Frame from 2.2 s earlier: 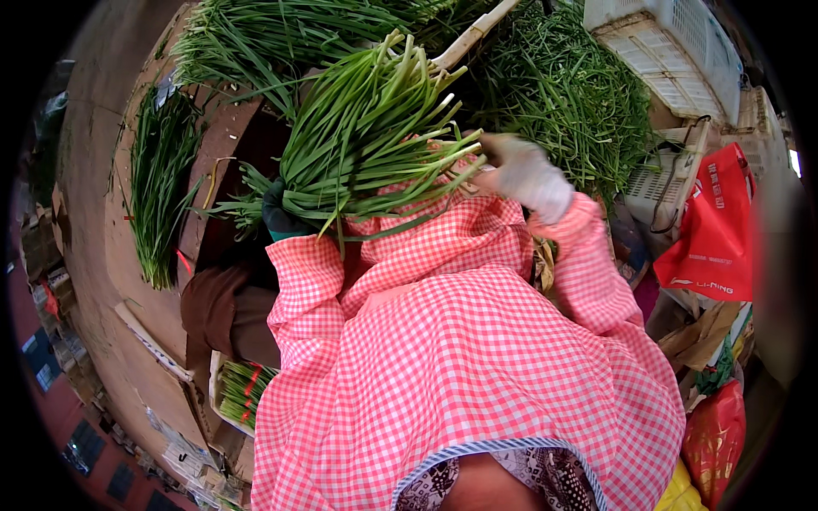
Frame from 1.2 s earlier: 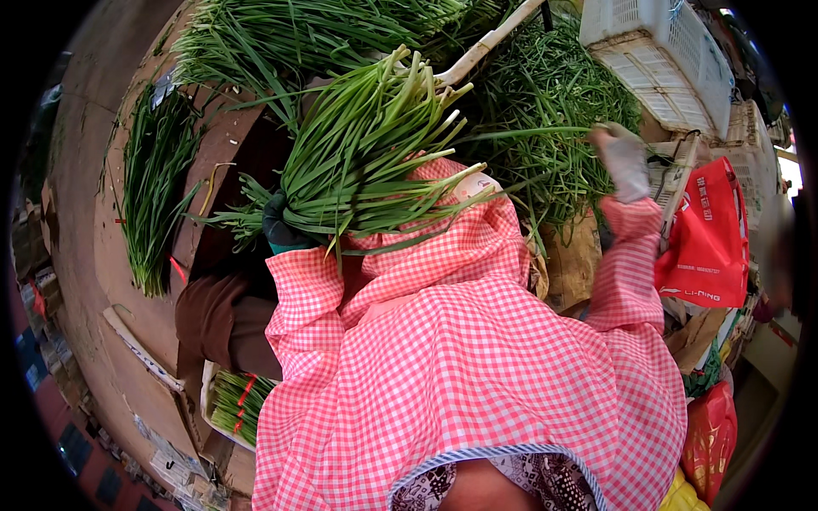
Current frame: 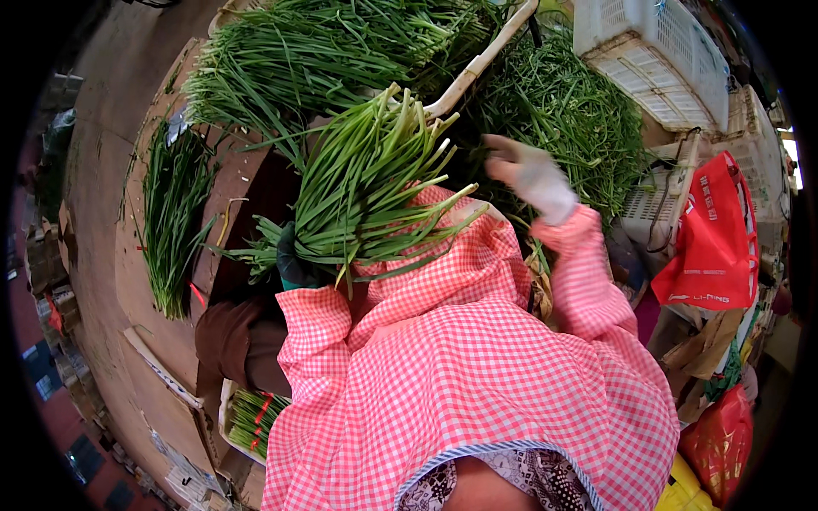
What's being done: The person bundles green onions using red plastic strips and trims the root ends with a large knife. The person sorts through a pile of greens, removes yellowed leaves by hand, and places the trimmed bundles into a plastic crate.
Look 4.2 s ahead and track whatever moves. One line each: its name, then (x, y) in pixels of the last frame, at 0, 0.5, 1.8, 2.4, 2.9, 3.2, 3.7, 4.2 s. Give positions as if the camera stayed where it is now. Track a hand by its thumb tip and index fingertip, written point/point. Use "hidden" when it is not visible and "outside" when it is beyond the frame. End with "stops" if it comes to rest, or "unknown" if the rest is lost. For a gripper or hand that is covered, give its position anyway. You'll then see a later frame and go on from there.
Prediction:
bunch of green onions: (363, 192) (371, 211) (371, 225) (366, 234) stops
left hand: (289, 228)/(306, 210) (299, 237)/(307, 213) (295, 245)/(306, 214) (288, 262)/(290, 236) (283, 262)/(297, 231) (285, 264)/(297, 231) (292, 258)/(302, 227) (291, 253)/(301, 224)
right hand: (494, 164)/(491, 140) (505, 204)/(502, 204) (523, 229)/(527, 226) (448, 192)/(457, 186) (500, 179)/(497, 178) (449, 166)/(441, 166) (596, 171)/(599, 150) (464, 142)/(465, 144)

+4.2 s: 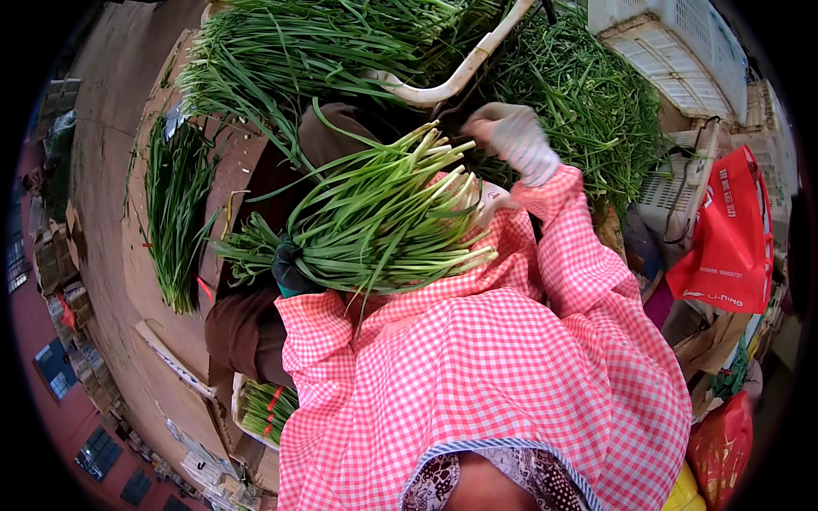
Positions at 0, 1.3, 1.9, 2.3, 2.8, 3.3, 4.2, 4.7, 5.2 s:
bunch of green onions: (371, 222) (367, 213) (370, 206) (377, 203) (373, 203) (374, 203) (349, 216) (376, 211) (368, 219)
left hand: (294, 248)/(303, 217) (289, 233)/(304, 205) (299, 234)/(301, 226) (304, 233)/(308, 217) (304, 230)/(310, 212) (305, 225)/(309, 213) (293, 230)/(300, 206) (296, 231)/(303, 202) (290, 236)/(300, 208)
right hand: (471, 126)/(472, 127) (489, 133)/(487, 129) (491, 161)/(486, 152) (575, 160)/(575, 151) (431, 183)/(430, 169) (430, 170)/(431, 164) (362, 214)/(367, 208) (530, 150)/(531, 139) (437, 183)/(449, 171)

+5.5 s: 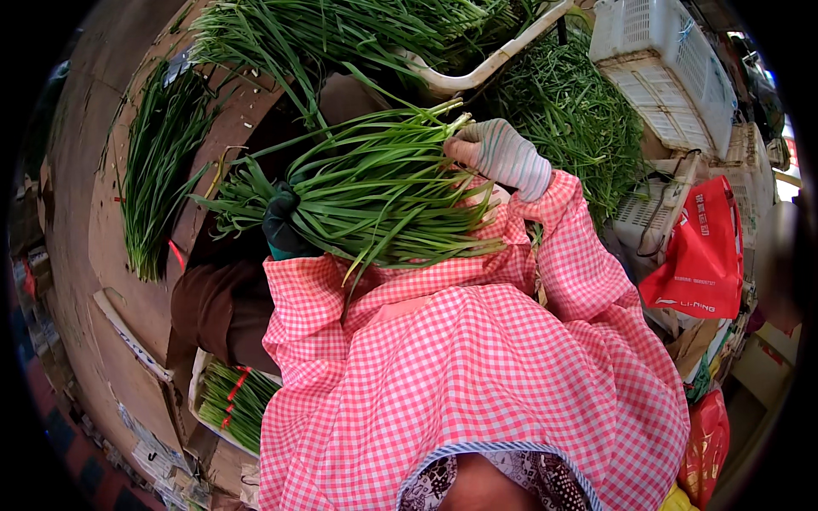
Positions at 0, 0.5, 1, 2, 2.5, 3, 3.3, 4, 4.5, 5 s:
bunch of green onions: (368, 192) (364, 193) (374, 188) (319, 185) (459, 7) (430, 15) (375, 22) (322, 54) (324, 48) (245, 115)
left hand: (286, 200)/(300, 172) (286, 201)/(298, 173) (288, 196)/(295, 177) (241, 164)/(263, 122) outside (193, 292)/(184, 264) (351, 226)/(331, 194) (333, 185)/(337, 182) (333, 203)/(318, 151) (298, 172)/(313, 148)
right hand: (447, 153)/(448, 151) (422, 168)/(415, 160) (597, 104)/(579, 97) (368, 177)/(363, 118) (425, 26)/(410, 9) outside (349, 1)/(333, 1) (296, 25)/(296, 26) (305, 32)/(308, 26) (241, 94)/(260, 65)

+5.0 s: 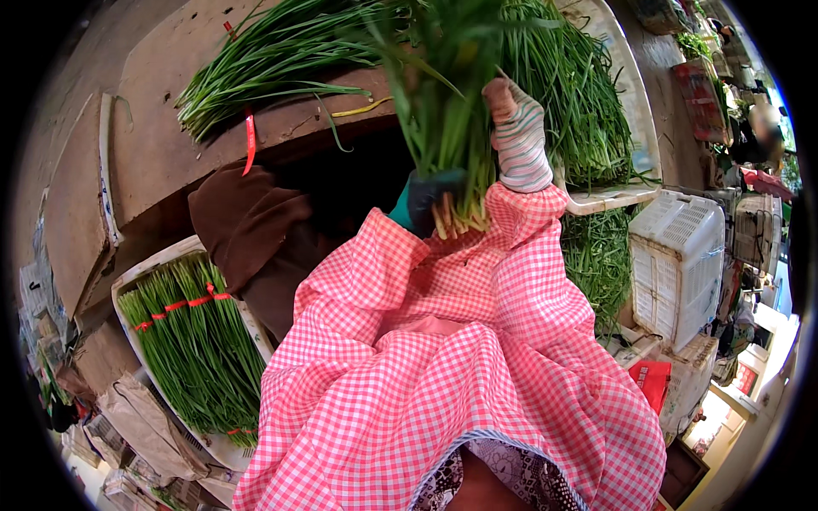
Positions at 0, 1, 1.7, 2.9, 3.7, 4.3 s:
bunch of green onions: (450, 96) (404, 107) (409, 106) (406, 108) (427, 102) (395, 94)
left hand: (450, 179)/(467, 169) (431, 171)/(458, 166) (412, 174)/(442, 164) (432, 183)/(447, 180) (450, 199)/(452, 192) (431, 181)/(426, 174)
right hand: (480, 87)/(488, 73) (504, 187)/(496, 170) (485, 201)/(483, 202) (462, 219)/(464, 214) (441, 189)/(435, 180) (416, 170)/(428, 137)

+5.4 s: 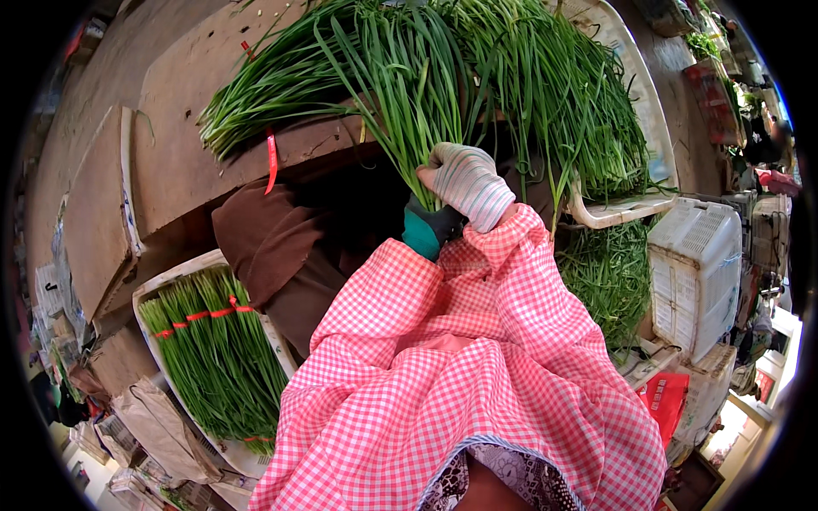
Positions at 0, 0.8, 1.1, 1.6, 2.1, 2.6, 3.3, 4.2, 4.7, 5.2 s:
bunch of green onions: (409, 102) (411, 116) (418, 130) (411, 125) (417, 125) (410, 117) (416, 119) (410, 119) (409, 119) (401, 113)
left hand: (463, 195)/(455, 185) (405, 182)/(440, 185) (403, 183)/(445, 181) (417, 195)/(441, 197) (419, 193)/(445, 194) (427, 200)/(439, 199) (432, 197)/(449, 194) (436, 210)/(446, 214) (422, 214)/(429, 219) (433, 225)/(438, 225)
right hand: (421, 172)/(438, 168) (394, 242)/(398, 233) (520, 193)/(521, 188) (461, 199)/(463, 199) (472, 197)/(473, 200) (451, 211)/(455, 212) (513, 169)/(513, 153) (473, 159)/(464, 154) (636, 155)/(638, 134) (447, 141)/(433, 127)

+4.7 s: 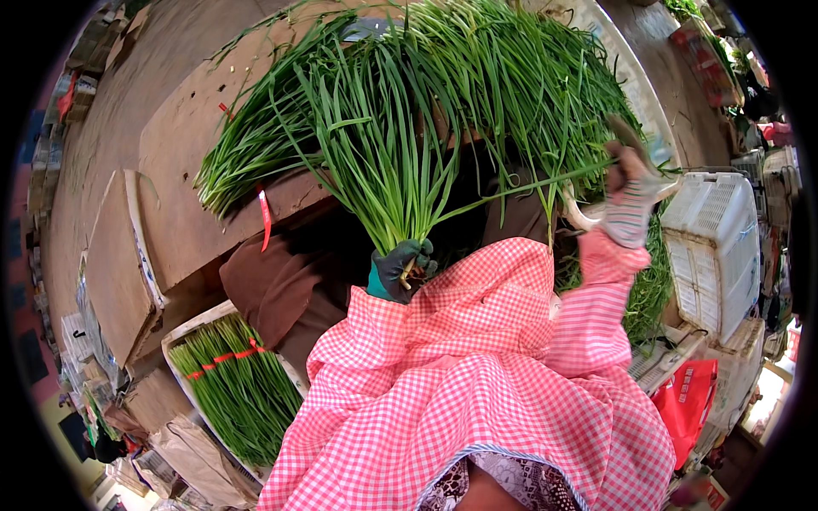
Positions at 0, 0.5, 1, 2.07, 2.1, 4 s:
left hand: (409, 246)/(417, 249) (417, 258)/(422, 257) (390, 228)/(417, 218) (390, 221)/(422, 203) stops
right hand: (617, 148)/(616, 123) (414, 177)/(398, 164) (455, 218)/(459, 216) (484, 288)/(493, 285) (490, 288)/(499, 284) (445, 247)/(449, 243)

